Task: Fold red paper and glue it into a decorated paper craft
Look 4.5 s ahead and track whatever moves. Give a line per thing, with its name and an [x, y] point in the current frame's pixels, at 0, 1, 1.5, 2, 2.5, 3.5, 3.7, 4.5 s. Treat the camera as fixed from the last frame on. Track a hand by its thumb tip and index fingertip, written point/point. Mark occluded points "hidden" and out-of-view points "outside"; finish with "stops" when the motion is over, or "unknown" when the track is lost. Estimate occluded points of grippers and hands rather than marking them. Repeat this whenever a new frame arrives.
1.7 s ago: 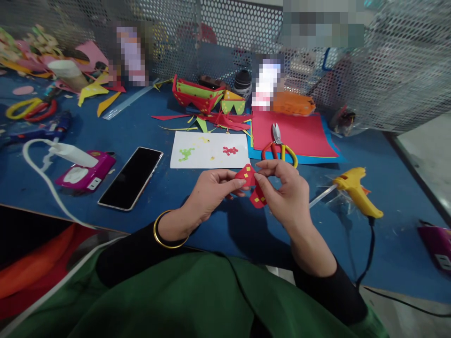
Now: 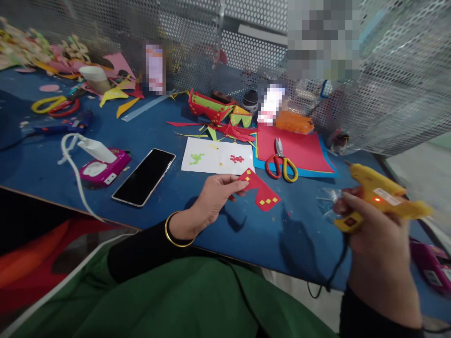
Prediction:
red paper glasses cutout with yellow diamonds: [259, 187] [262, 202] [262, 202] [266, 201] [260, 177] [256, 172] stops
yellow hot glue gun: [379, 194] [291, 188] [290, 188] [292, 186] [316, 198] [273, 210] stops
left hand: [252, 183]/[247, 187] [260, 193]/[254, 197] [260, 192]/[253, 195] [260, 193]/[254, 197] [250, 178]/[246, 182] stops
right hand: [341, 191]/[353, 197] [263, 193]/[271, 190] [263, 194]/[271, 191] [265, 194]/[273, 190] [285, 195]/[286, 194] [256, 208]/[268, 216] stops

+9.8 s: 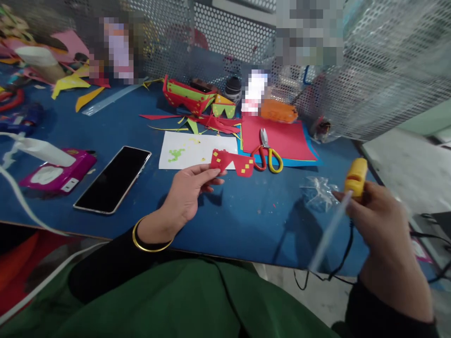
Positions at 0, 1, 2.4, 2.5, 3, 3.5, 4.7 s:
red paper glasses cutout with yellow diamonds: [233, 161] [186, 136] [196, 144] [206, 154] [236, 178] [236, 178] [230, 177]
yellow hot glue gun: [356, 180] [331, 189] stops
left hand: [224, 168]/[221, 169] [176, 145]/[174, 149] [187, 153]/[188, 156] [197, 159]/[197, 163] [232, 183]/[228, 183] [232, 187]/[228, 187] [229, 186]/[228, 188]
right hand: [332, 191]/[341, 191] [267, 174]/[265, 169] [236, 162]/[238, 165] [245, 162]/[247, 165] [241, 179]/[241, 183] [242, 179]/[242, 184] [236, 181]/[233, 184]

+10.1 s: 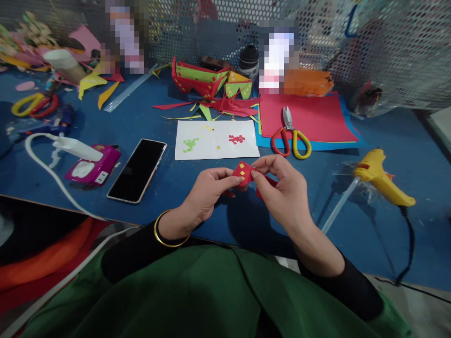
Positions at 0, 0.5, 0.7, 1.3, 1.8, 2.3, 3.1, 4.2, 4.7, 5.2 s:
red paper glasses cutout with yellow diamonds: [248, 175] [250, 173] [253, 171] [263, 168] [277, 155] [271, 155] [272, 155] [265, 159] [270, 157] [272, 156]
small yellow paper diamond: [242, 177] [241, 176] [243, 172] [255, 163] [265, 156] [263, 156] [261, 157] hidden [260, 159] [261, 157]
left hand: [248, 178]/[244, 181] [247, 174]/[242, 178] [242, 167]/[242, 176] [262, 165]/[255, 172] [235, 111]/[233, 135] [270, 150]/[251, 160] [259, 149]/[255, 153] [261, 157]/[252, 147] [257, 146]/[252, 145] [240, 130]/[240, 146]
right hand: [257, 172]/[255, 170] [260, 167]/[257, 163] [264, 165]/[262, 162] [275, 165]/[271, 160] [289, 152]/[286, 147] [280, 154]/[279, 150] [283, 152]/[283, 149] [275, 158]/[274, 153] [281, 155]/[280, 150] [283, 154]/[283, 150]

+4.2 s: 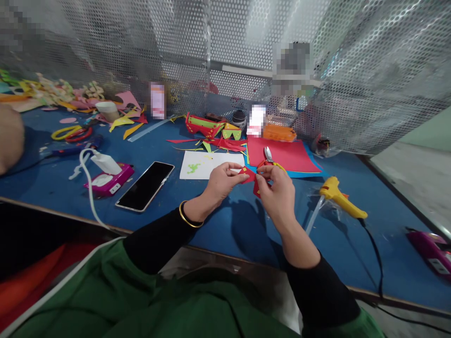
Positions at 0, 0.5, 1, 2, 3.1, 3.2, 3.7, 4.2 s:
red paper glasses cutout with yellow diamonds: [252, 177] [255, 175] [257, 175] [256, 175] [265, 172] [265, 171] [258, 173] [249, 166]
small yellow paper diamond: hidden [248, 176] [249, 176] [249, 176] [256, 171] [256, 170] [251, 174] [239, 167]
left hand: [250, 175]/[243, 169] [246, 166]/[243, 166] [234, 156]/[234, 167] [250, 174]/[246, 180] [243, 165]/[238, 176] [243, 165]/[239, 177] [254, 176]/[250, 180] [245, 168]/[242, 173]
right hand: [259, 175]/[258, 172] [263, 173]/[262, 171] [264, 173]/[265, 170] [263, 174]/[263, 171] [273, 169]/[273, 168] [273, 169]/[272, 167] [267, 171]/[265, 170] [285, 163]/[290, 176]

